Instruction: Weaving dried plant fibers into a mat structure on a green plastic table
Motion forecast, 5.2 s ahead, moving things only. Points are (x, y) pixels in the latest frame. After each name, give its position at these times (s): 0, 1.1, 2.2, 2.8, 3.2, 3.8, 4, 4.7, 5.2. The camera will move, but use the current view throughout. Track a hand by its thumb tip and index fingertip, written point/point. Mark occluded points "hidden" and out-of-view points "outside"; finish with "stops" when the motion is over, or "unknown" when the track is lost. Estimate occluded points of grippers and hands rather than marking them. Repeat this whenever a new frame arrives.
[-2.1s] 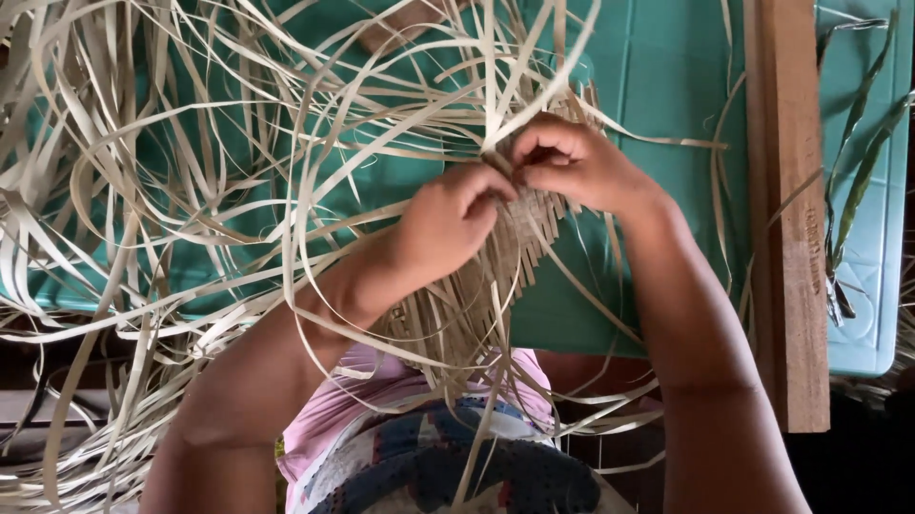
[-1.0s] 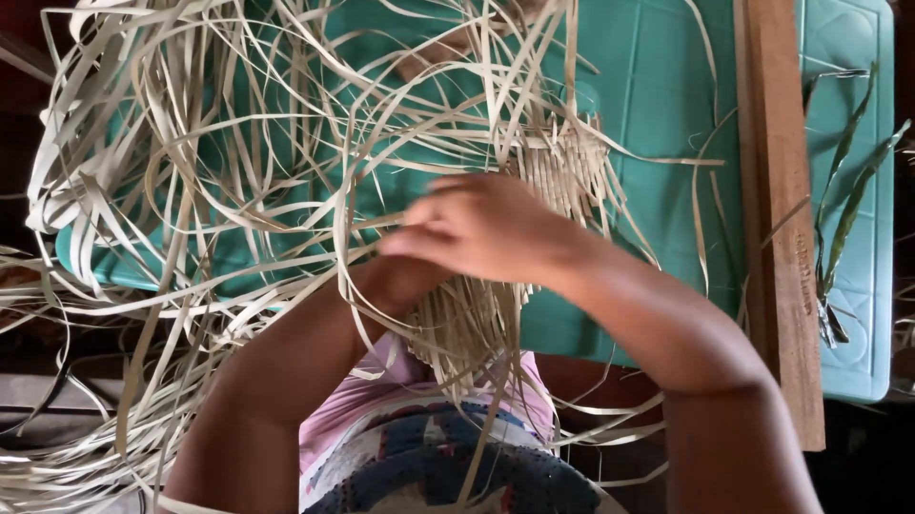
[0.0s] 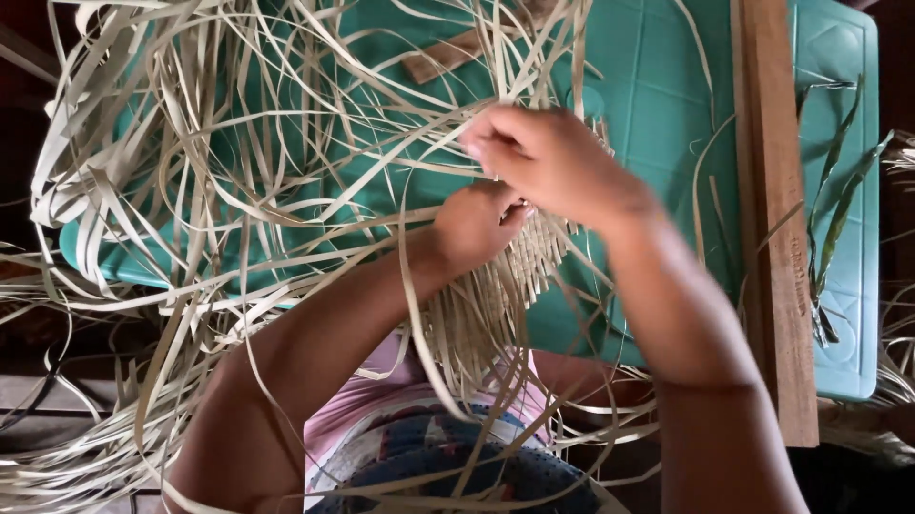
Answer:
partly woven fiber mat: (493, 271) (498, 277) (491, 272) (495, 273) (520, 248) (508, 252) (506, 254) stops
left hand: (524, 213)/(507, 217) (491, 213)/(490, 212) (516, 181)/(522, 145) (519, 212)/(527, 150) (516, 210)/(533, 142) (527, 187)/(540, 167) (535, 197)/(512, 199) (494, 192)/(490, 207) (491, 194)/(483, 194)
right hand: (470, 159)/(464, 166) (548, 188)/(511, 196) (549, 237)/(503, 192) (626, 127)/(555, 57) (338, 513)/(308, 492) (560, 164)/(552, 154) (547, 182)/(546, 173) (550, 186)/(544, 181) (543, 185)/(543, 182)

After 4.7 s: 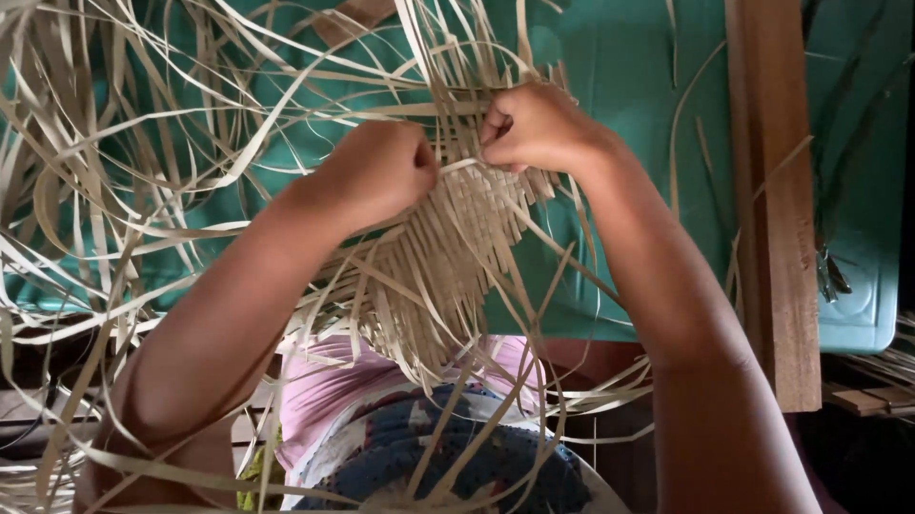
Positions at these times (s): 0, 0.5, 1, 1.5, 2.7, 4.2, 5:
partly woven fiber mat: (450, 240) (442, 238) (437, 243) (429, 248) (441, 260) (446, 259) (435, 259)
left hand: (427, 172)/(426, 190) (422, 176)/(414, 176) (417, 174)/(424, 174) (417, 177)/(423, 167) (424, 188)/(429, 171) (444, 182)/(427, 186) (437, 178)/(430, 186)
right hand: (495, 158)/(487, 151) (485, 157)/(485, 153) (469, 158)/(484, 152) (441, 159)/(442, 153) (440, 204)/(444, 196) (455, 209)/(467, 199) (461, 199)/(456, 208)

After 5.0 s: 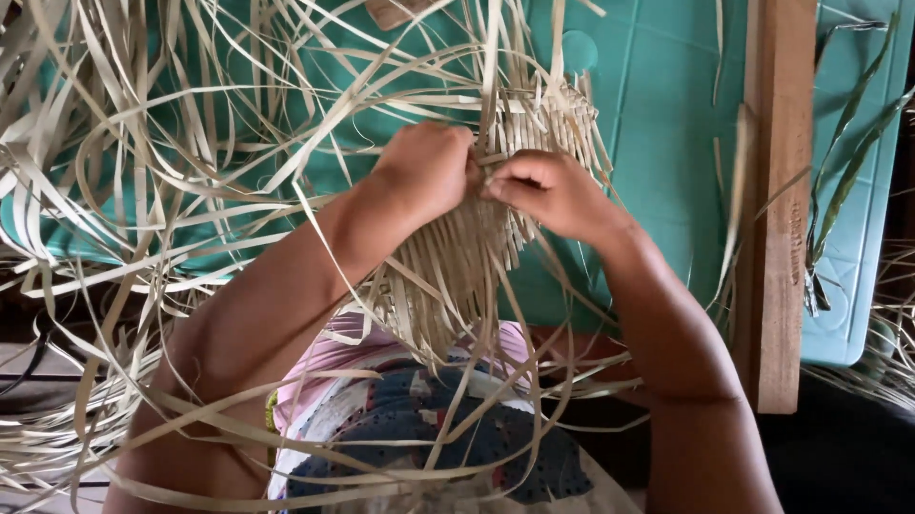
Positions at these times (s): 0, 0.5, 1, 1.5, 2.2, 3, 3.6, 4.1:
left hand: (465, 165)/(457, 173) (445, 160)/(441, 171) (450, 159)/(442, 165) (451, 157)/(449, 169) (449, 159)/(444, 173) (450, 171)/(450, 171) (440, 173)/(459, 165) (464, 158)/(463, 165)
right hand: (493, 186)/(486, 195) (496, 183)/(492, 193) (492, 177)/(489, 183) (489, 185)/(486, 195) (477, 132)/(470, 137) (484, 107)/(476, 112) (464, 123)/(467, 124) (486, 203)/(479, 201)

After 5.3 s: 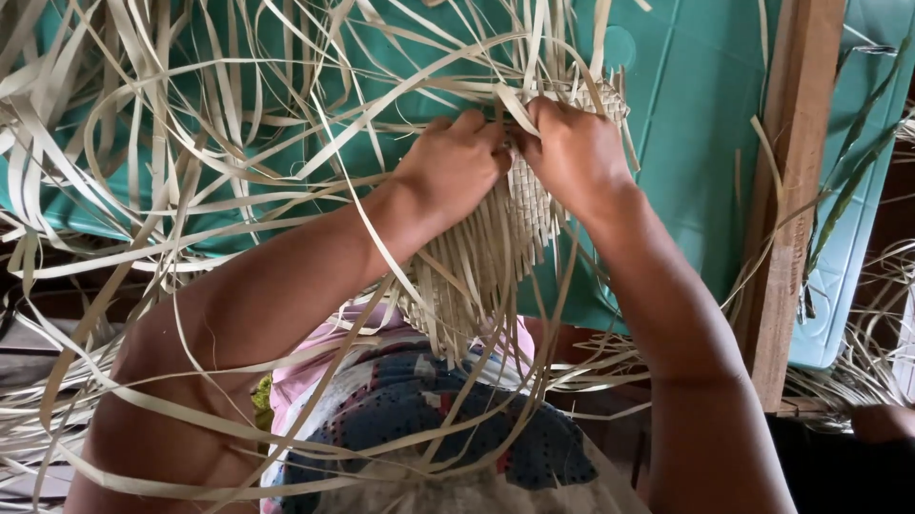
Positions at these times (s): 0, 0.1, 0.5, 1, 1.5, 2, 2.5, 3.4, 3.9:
partly woven fiber mat: (489, 231) (490, 232) (498, 227) (494, 230) (495, 237) (495, 234) (496, 233) (506, 224) (509, 226)
left hand: (490, 161)/(489, 167) (493, 161)/(496, 165) (493, 168)/(500, 159) (483, 175)/(502, 167) (503, 167)/(506, 169) (505, 168)/(507, 170) (506, 169)/(509, 161) (486, 188)/(519, 159) (483, 176)/(520, 154)
right hand: (515, 133)/(537, 127) (515, 132)/(537, 126) (561, 77)/(559, 61) (537, 159)/(537, 149) (531, 187)/(539, 185) (542, 186)/(543, 182) (535, 127)/(531, 150) (518, 81)/(549, 87) (533, 86)/(554, 111)

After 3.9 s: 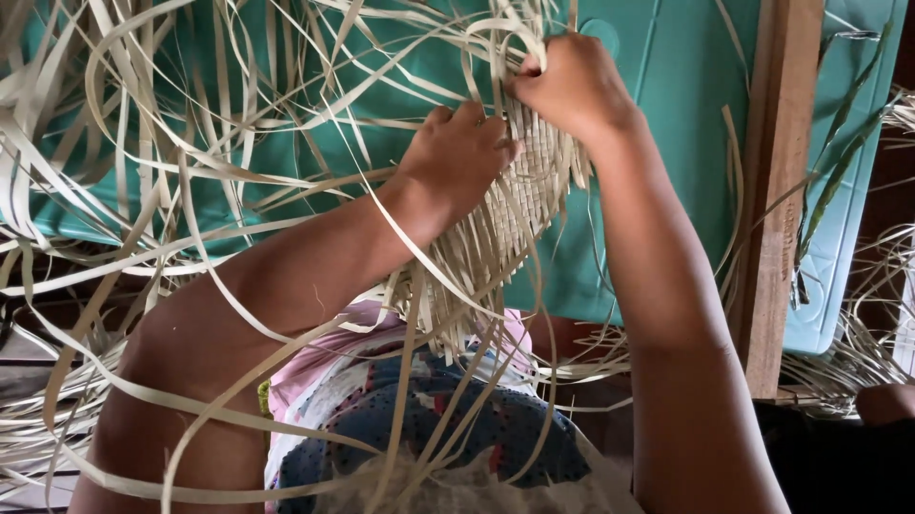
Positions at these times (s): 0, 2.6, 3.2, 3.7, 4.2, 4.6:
partly woven fiber mat: (500, 221) (486, 234) (496, 218) (495, 216) (489, 221) (496, 214)
left hand: (474, 172)/(509, 149) (487, 191)/(516, 175) (508, 151)/(505, 163) (485, 163)/(522, 144) (496, 175)/(521, 146) (494, 158)/(509, 146)
right hand: (519, 81)/(540, 105) (535, 159)/(525, 39) outside/(550, 6) (517, 402)/(451, 392) (559, 244)/(529, 163) outside/(599, 20)

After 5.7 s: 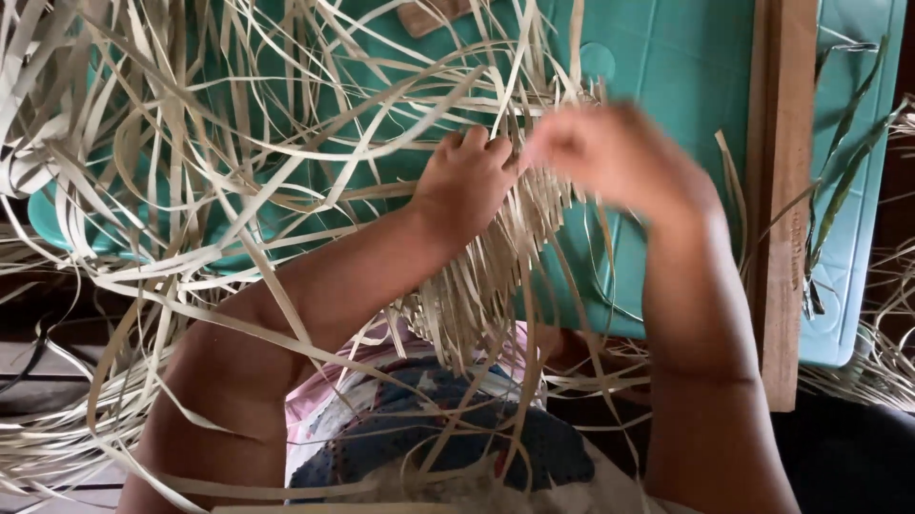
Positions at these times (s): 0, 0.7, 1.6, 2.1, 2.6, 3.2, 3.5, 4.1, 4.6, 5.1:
left hand: (483, 189)/(514, 163) (495, 178)/(515, 163) (463, 201)/(490, 189) (461, 191)/(487, 183) (472, 189)/(493, 169) (471, 181)/(484, 160) (455, 159)/(460, 157) (488, 123)/(494, 110) (483, 184)/(516, 156) (508, 168)/(514, 167)
right hand: (523, 173)/(522, 168) (516, 85)/(515, 82) (594, 78)/(589, 69) (589, 89)/(585, 84) (523, 132)/(515, 136) (537, 133)/(520, 144) (531, 144)/(524, 150) (536, 147)/(528, 150) (528, 130)/(531, 133) (542, 144)/(542, 144)

